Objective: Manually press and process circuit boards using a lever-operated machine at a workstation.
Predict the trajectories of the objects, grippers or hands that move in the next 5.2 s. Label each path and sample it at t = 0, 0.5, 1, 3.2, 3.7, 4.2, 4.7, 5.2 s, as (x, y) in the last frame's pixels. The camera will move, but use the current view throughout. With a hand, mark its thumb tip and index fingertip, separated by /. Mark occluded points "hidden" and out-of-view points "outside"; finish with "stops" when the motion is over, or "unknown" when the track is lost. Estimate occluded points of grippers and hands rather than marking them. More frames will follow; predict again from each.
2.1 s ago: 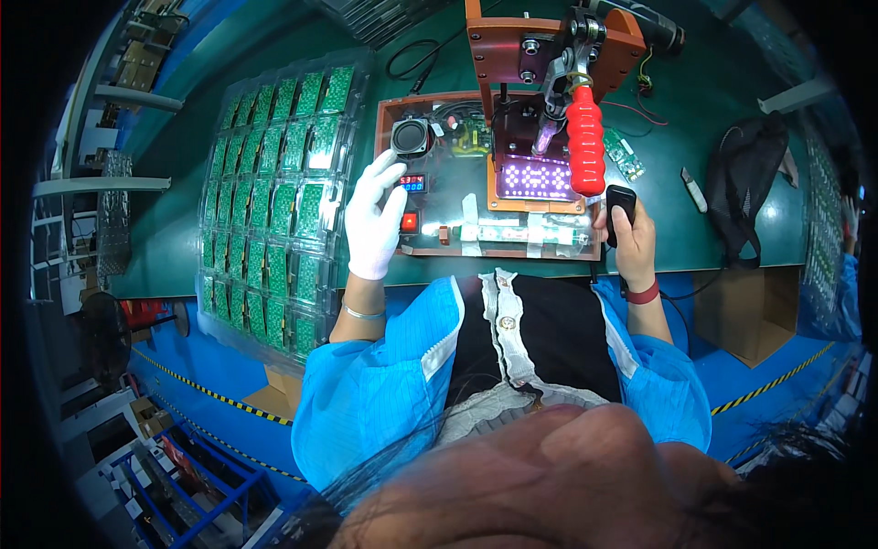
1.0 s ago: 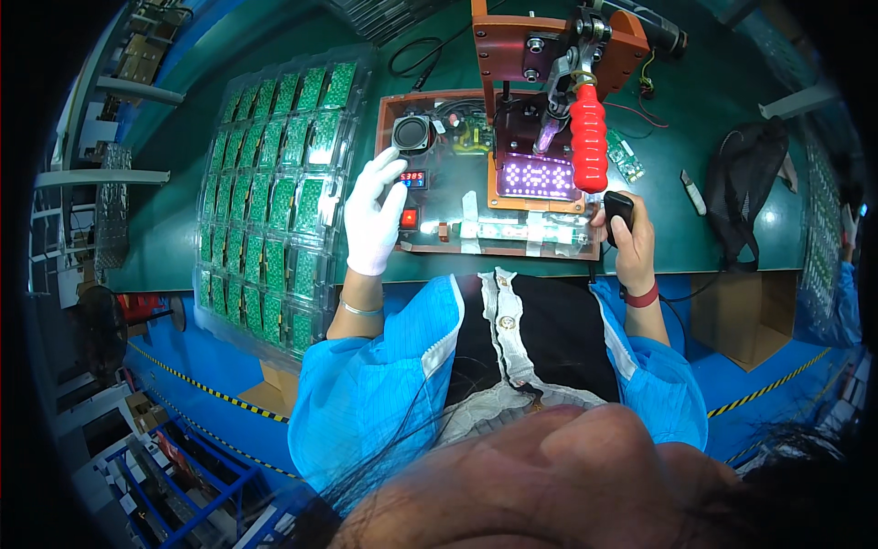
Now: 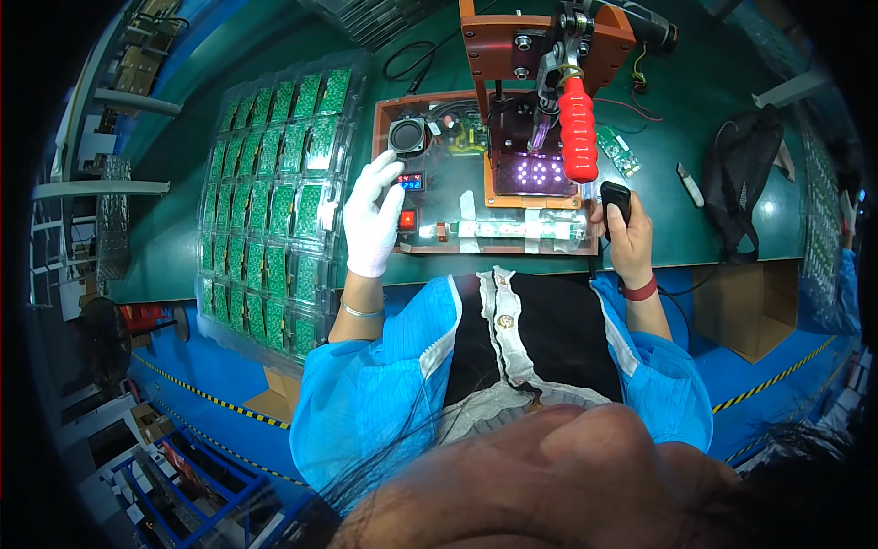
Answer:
black handheld device: (616, 205) (608, 244) (654, 186) (636, 182) (636, 183) (635, 183) (634, 181) (591, 252)
right hand: (610, 206)/(602, 200) (598, 242)/(594, 219) (661, 179)/(653, 157) (623, 196)/(634, 153) unknown

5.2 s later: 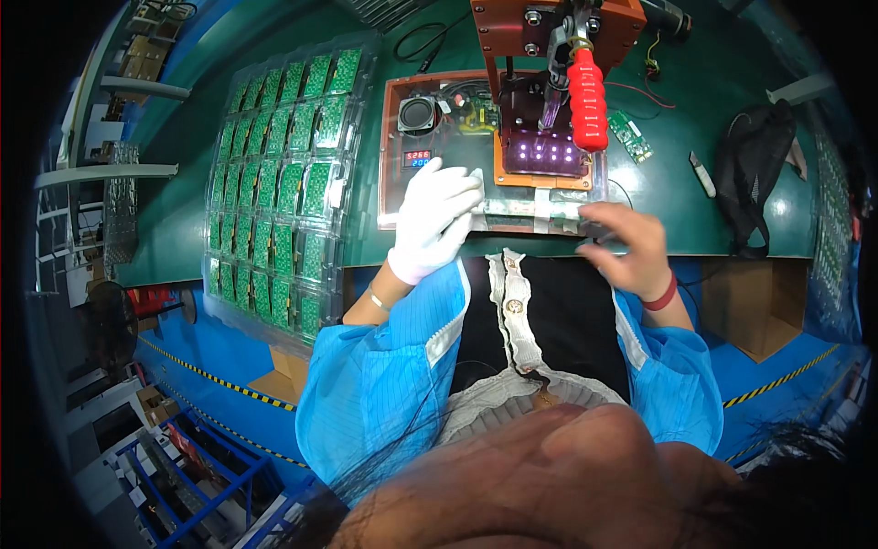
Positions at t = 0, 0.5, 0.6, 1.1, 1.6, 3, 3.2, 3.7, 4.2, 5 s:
black handheld device: (604, 236) (569, 245) (566, 244) (563, 245) (570, 246) stops
left hand: (460, 211)/(471, 191) (478, 213)/(486, 200) (480, 213)/(487, 201) (488, 222)/(497, 205) (492, 225)/(505, 206) (481, 222)/(487, 206) stops
right hand: (586, 247)/(581, 212) (557, 250)/(557, 219) (558, 249)/(557, 219) (559, 248)/(558, 218) (564, 248)/(561, 219) (562, 252)/(571, 216) stops

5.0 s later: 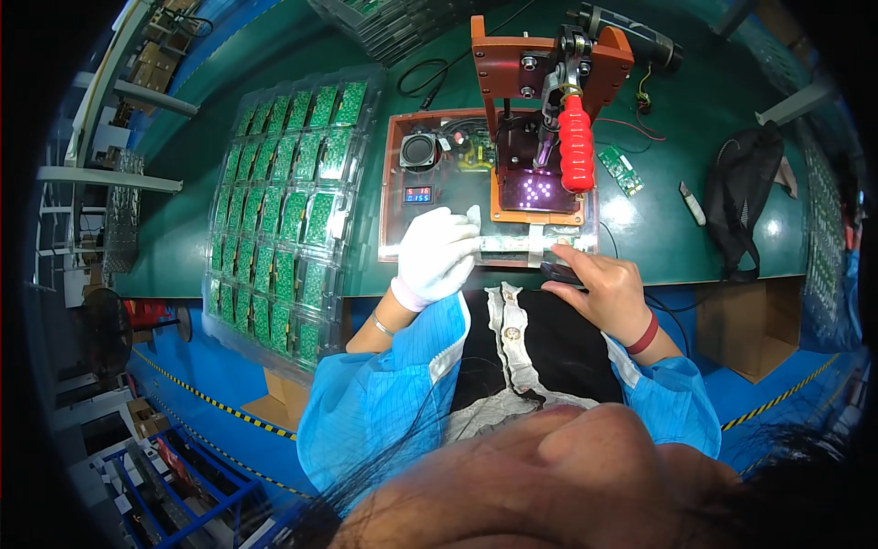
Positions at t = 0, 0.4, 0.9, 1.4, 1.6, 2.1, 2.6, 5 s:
black handheld device: (562, 273) (564, 273) (567, 270) (577, 267) (595, 264) (603, 257) (609, 256) (601, 241)
right hand: (555, 285)/(559, 247) (555, 284)/(560, 247) (554, 281)/(562, 245) (560, 275)/(565, 238) (570, 274)/(573, 237) (599, 253)/(575, 235) (618, 241)/(578, 244) (606, 231)/(587, 205)

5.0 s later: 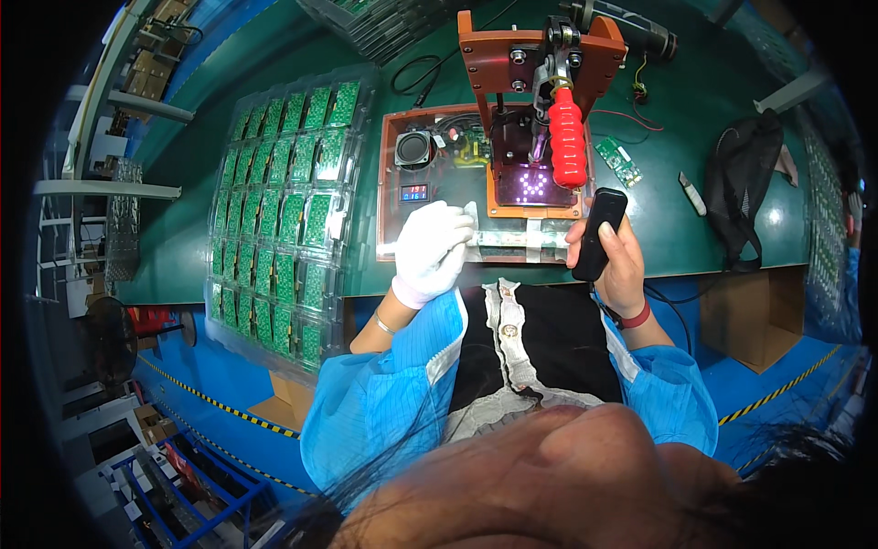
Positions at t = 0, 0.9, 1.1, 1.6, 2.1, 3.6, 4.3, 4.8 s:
black handheld device: (599, 235) (627, 230) (605, 234) (611, 231) (609, 252) outside outside outside
red-handled press lever: (568, 140) (568, 140) (568, 140) (568, 140) (568, 140) outside outside outside
green LED circuit board: (532, 184) (532, 184) (532, 184) (532, 184) (532, 184) (532, 184) (489, 205) (315, 262)
left hand: (467, 244)/(473, 232) (414, 229)/(424, 217) (379, 219)/(391, 204) (390, 219)/(400, 205) (390, 221)/(402, 206) (513, 232)/(516, 195) (454, 234)/(464, 220) (309, 287)/(311, 274)
right hand: (605, 224)/(585, 198) (606, 239)/(612, 201) (589, 250)/(594, 213) (586, 248)/(594, 214) (588, 270)/(589, 236) outside outside outside

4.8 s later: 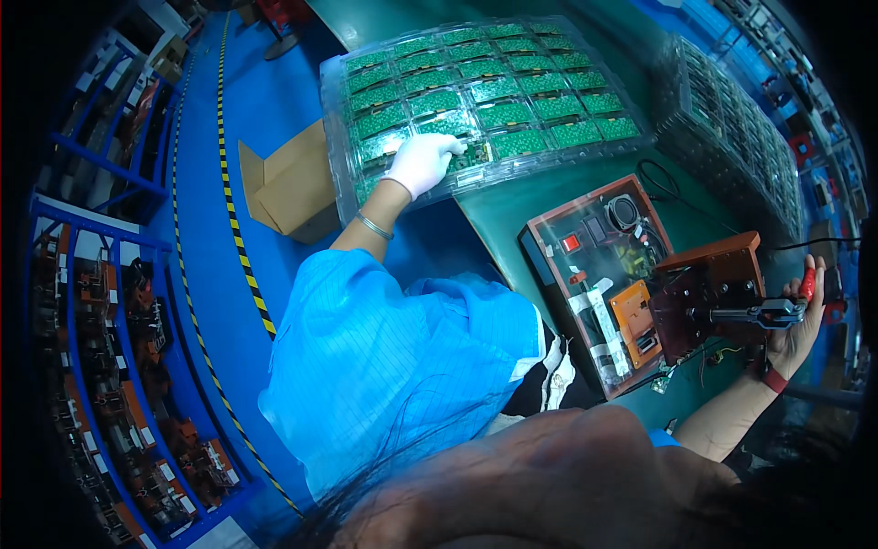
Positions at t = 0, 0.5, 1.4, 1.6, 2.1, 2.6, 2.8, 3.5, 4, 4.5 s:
black handheld device: (831, 284) (832, 288) hidden hidden hidden hidden hidden (668, 416) (621, 397) (626, 398)
red-handled press lever: (807, 285) (807, 284) hidden hidden hidden hidden hidden (728, 344) stops
green LED circuit board: hidden (440, 130) (602, 288) (617, 323) (626, 330) (628, 330) (630, 322) stops
left hand: (444, 156)/(457, 154) (449, 133)/(448, 121) (594, 294)/(620, 286) (617, 326)/(637, 318) (617, 342)/(641, 328) (610, 332)/(632, 310) (604, 281)/(622, 266) (569, 232)/(601, 216) (580, 228)/(605, 215) (578, 228)/(600, 216)
right hand: (815, 280)/(814, 259) (817, 279)/(815, 259) (818, 261)/(813, 248) (823, 304)/(819, 292) (823, 271)/(818, 261) (775, 338)/(785, 319) (788, 338)/(803, 325) (643, 395)/(674, 385) (605, 386)/(632, 375) (608, 386)/(626, 376)

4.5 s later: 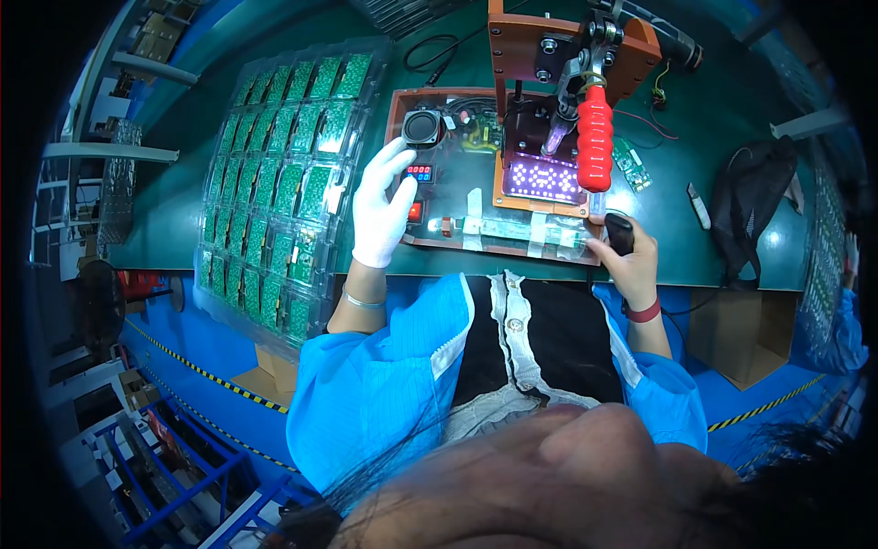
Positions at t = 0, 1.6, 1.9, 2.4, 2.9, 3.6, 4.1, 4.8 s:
black handheld device: (619, 235) (623, 232) (623, 230) (623, 229) (624, 229) (622, 232) (638, 227) (691, 204)
left hand: (411, 187)/(412, 157) (410, 188)/(412, 160) (410, 188)/(413, 158) (408, 189)/(413, 159) (409, 188)/(412, 158) (408, 186)/(412, 157) (403, 209)/(404, 165) (407, 213)/(414, 167)
right hand: (593, 245)/(597, 219) (618, 229)/(608, 211) (618, 228)/(608, 210) (617, 227)/(608, 210) (616, 225)/(608, 207) (612, 235)/(608, 212) (618, 234)/(622, 205) (622, 179)/(672, 145)

